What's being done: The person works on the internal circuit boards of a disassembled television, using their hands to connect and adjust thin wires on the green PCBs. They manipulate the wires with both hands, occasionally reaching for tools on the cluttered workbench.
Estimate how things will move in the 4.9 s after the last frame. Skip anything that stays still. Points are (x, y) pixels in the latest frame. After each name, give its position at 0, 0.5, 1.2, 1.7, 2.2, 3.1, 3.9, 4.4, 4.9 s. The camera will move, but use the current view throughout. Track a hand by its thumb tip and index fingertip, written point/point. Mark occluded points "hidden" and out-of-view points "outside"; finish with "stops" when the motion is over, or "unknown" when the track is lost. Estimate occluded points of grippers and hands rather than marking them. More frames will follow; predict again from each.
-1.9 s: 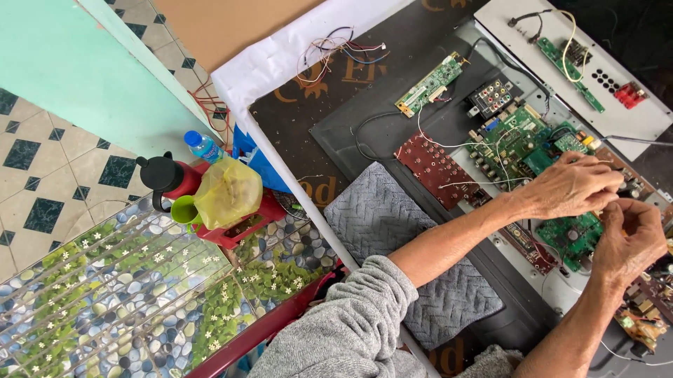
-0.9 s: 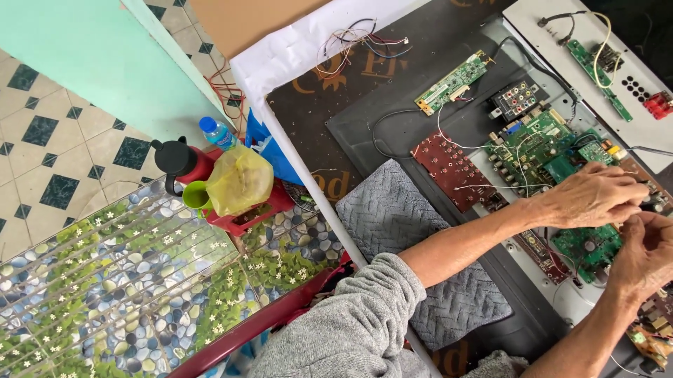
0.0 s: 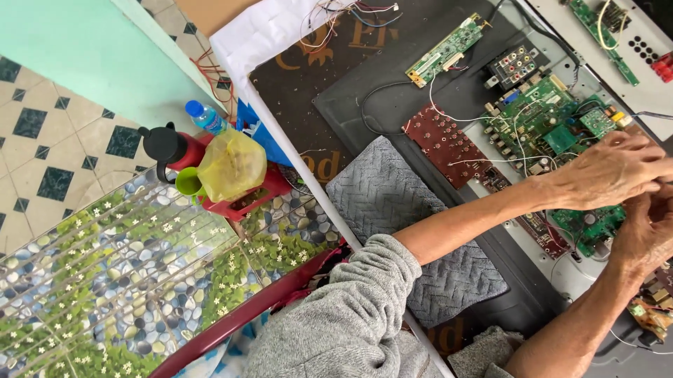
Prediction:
left hand: (658, 188)/(669, 174) (651, 177)/(666, 164) (649, 176)/(652, 172) (649, 178)/(654, 174) (647, 175)/(660, 165) (638, 169)/(632, 172) (640, 173)/(632, 173) (639, 172)/(622, 177) (639, 178)/(646, 171)

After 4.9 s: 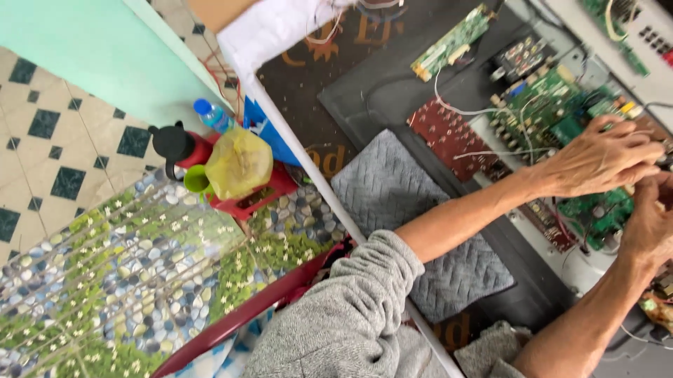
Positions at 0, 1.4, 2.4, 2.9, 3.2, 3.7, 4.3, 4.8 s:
left hand: (651, 166)/(658, 158) (644, 164)/(636, 164) (642, 162)/(635, 164) (640, 162)/(638, 162) (641, 164)/(639, 165) (642, 163)/(641, 164) (646, 160)/(638, 164) (646, 161)/(633, 165)

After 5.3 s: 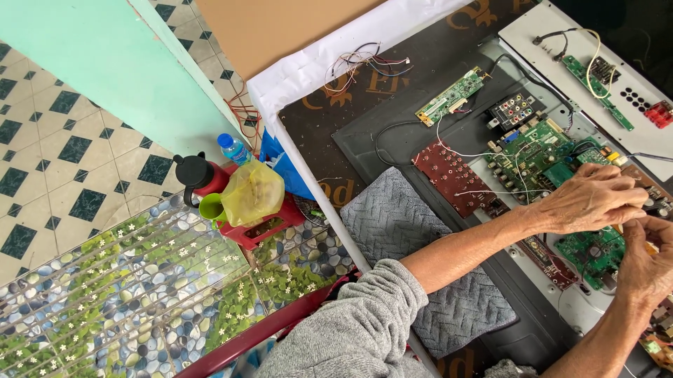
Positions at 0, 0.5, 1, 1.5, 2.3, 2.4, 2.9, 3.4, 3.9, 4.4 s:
thin white wire: (639, 215) (640, 216) (634, 214) (632, 211) (637, 215) (636, 215) (641, 217) (637, 216) (615, 206) (617, 213)
left hand: (632, 209)/(625, 211) (633, 209)/(628, 209) (636, 213)/(631, 207) (633, 215)/(631, 213) (635, 213)/(644, 205) (635, 212)/(639, 209) (639, 215)/(650, 207) (642, 212)/(632, 215) (622, 178)/(624, 176) (605, 197)/(611, 198)
right hand: (628, 216)/(637, 218) (631, 216)/(637, 219) (632, 217)/(638, 220) (632, 222)/(640, 218) (629, 220)/(633, 222) (629, 219)/(633, 224) (634, 227)/(641, 222) (640, 221)/(641, 228) (638, 231)/(642, 237) (640, 243)/(645, 247)

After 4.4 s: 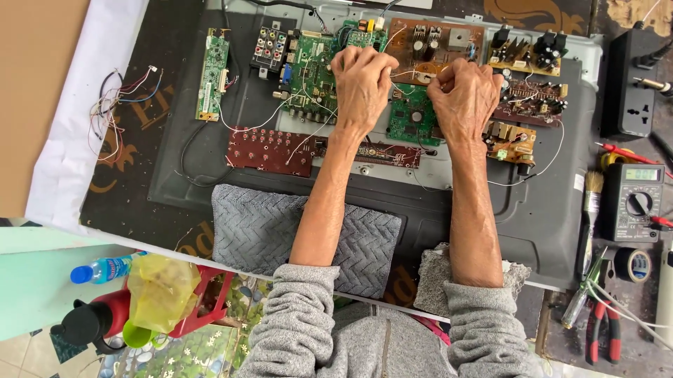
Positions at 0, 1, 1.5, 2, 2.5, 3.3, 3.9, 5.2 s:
thin white wire: (408, 72) (420, 72) (419, 75) (421, 68) (420, 69) (416, 62) (421, 73) (411, 75)
left hand: (390, 66)/(395, 64) (404, 73)/(401, 72) (407, 72)/(404, 67) (412, 66)/(411, 59) (406, 65)/(410, 70) (406, 62)/(410, 56) (413, 66)/(416, 65) (407, 63)/(409, 71)
right hand: (441, 82)/(444, 83) (440, 79)/(444, 79) (430, 79)/(436, 81) (434, 65)/(438, 67) (436, 60)/(441, 65) (418, 69)/(424, 69) (417, 70)/(426, 73) (411, 73)/(419, 74)

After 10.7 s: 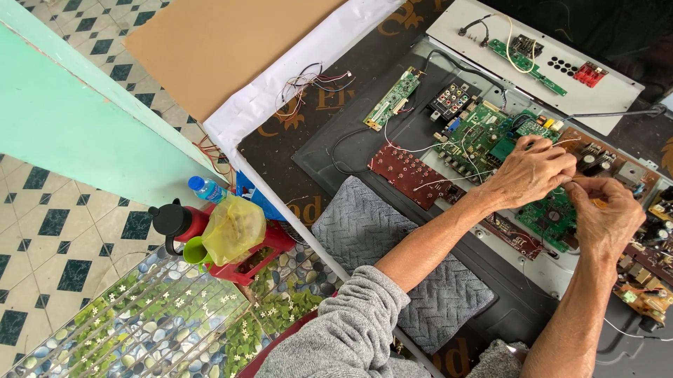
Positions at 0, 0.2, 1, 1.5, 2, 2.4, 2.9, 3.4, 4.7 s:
left hand: (566, 171)/(562, 176) (567, 172)/(564, 176) (562, 173)/(568, 172) (566, 175)/(565, 176) (572, 175)/(567, 172) (569, 170)/(581, 161) (562, 159)/(571, 149) (571, 176)/(572, 167) (574, 170)/(577, 171)

